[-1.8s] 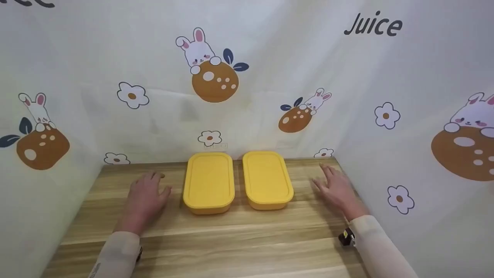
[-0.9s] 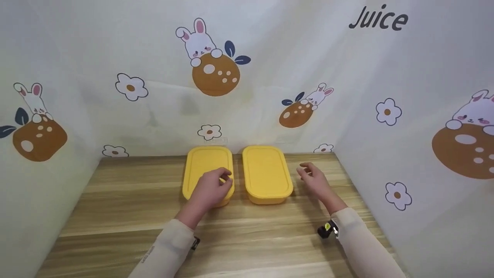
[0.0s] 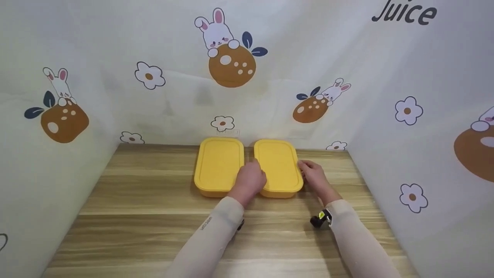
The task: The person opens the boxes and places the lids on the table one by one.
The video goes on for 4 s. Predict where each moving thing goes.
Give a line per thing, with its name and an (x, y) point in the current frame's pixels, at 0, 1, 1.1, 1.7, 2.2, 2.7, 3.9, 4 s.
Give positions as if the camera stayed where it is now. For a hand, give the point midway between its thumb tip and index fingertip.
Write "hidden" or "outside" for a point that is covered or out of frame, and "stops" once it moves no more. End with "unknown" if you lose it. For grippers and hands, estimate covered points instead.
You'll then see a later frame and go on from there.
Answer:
yellow box lid: (278, 165) (279, 165) (279, 165) (281, 171) (280, 180) (277, 188) (276, 205) (276, 205)
yellow plastic box base: (279, 195) (279, 195) (279, 195) (281, 203) (281, 213) (278, 224) (277, 243) (277, 244)
left hand: (255, 170) (255, 170) (256, 168) (256, 172) (254, 181) (250, 190) (248, 209) (248, 210)
right hand: (296, 164) (293, 165) (294, 165) (296, 171) (295, 178) (293, 187) (293, 202) (293, 203)

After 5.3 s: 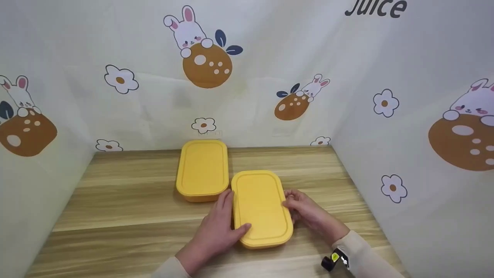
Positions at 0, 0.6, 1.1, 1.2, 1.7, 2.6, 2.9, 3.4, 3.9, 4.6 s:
right hand: (278, 204) (279, 204) (279, 204) (279, 204) (277, 191) (266, 176) stops

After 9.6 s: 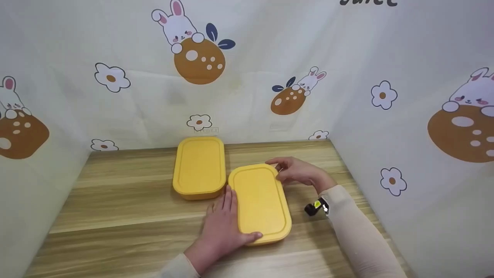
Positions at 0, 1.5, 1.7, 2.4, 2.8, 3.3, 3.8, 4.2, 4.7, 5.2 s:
yellow box lid: (259, 202) (260, 200) (261, 200) (268, 191) (272, 187) (277, 180) (285, 174) (295, 169) (303, 162) (311, 157)
yellow plastic box base: (263, 244) (264, 242) (264, 242) (262, 233) (260, 230) (257, 221) (256, 212) (259, 204) stops
right hand: (268, 174) (269, 171) (270, 170) (280, 165) (285, 162) (293, 158) (303, 152) (314, 146) (324, 139) (333, 134)

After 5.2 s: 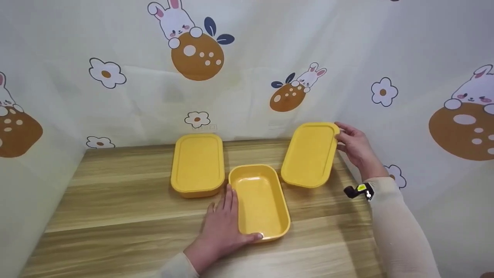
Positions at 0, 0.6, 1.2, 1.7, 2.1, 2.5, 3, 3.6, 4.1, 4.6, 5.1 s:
yellow box lid: (310, 154) (318, 154) (326, 151) (332, 151) (333, 154) (329, 156) (325, 158) (321, 161) (315, 166) (314, 167) (327, 158)
right hand: (332, 131) (332, 127) (337, 121) (336, 121) (329, 123) (318, 125) (310, 127) (301, 133) (295, 141) (294, 146) (295, 151)

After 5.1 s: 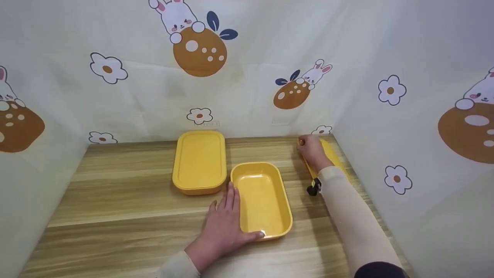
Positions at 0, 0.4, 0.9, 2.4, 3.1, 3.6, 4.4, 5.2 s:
left hand: (246, 212) (246, 213) (246, 213) (246, 213) (233, 210) (234, 221) stops
right hand: (298, 149) (299, 151) (297, 151) (294, 150) (273, 160) (270, 167) stops

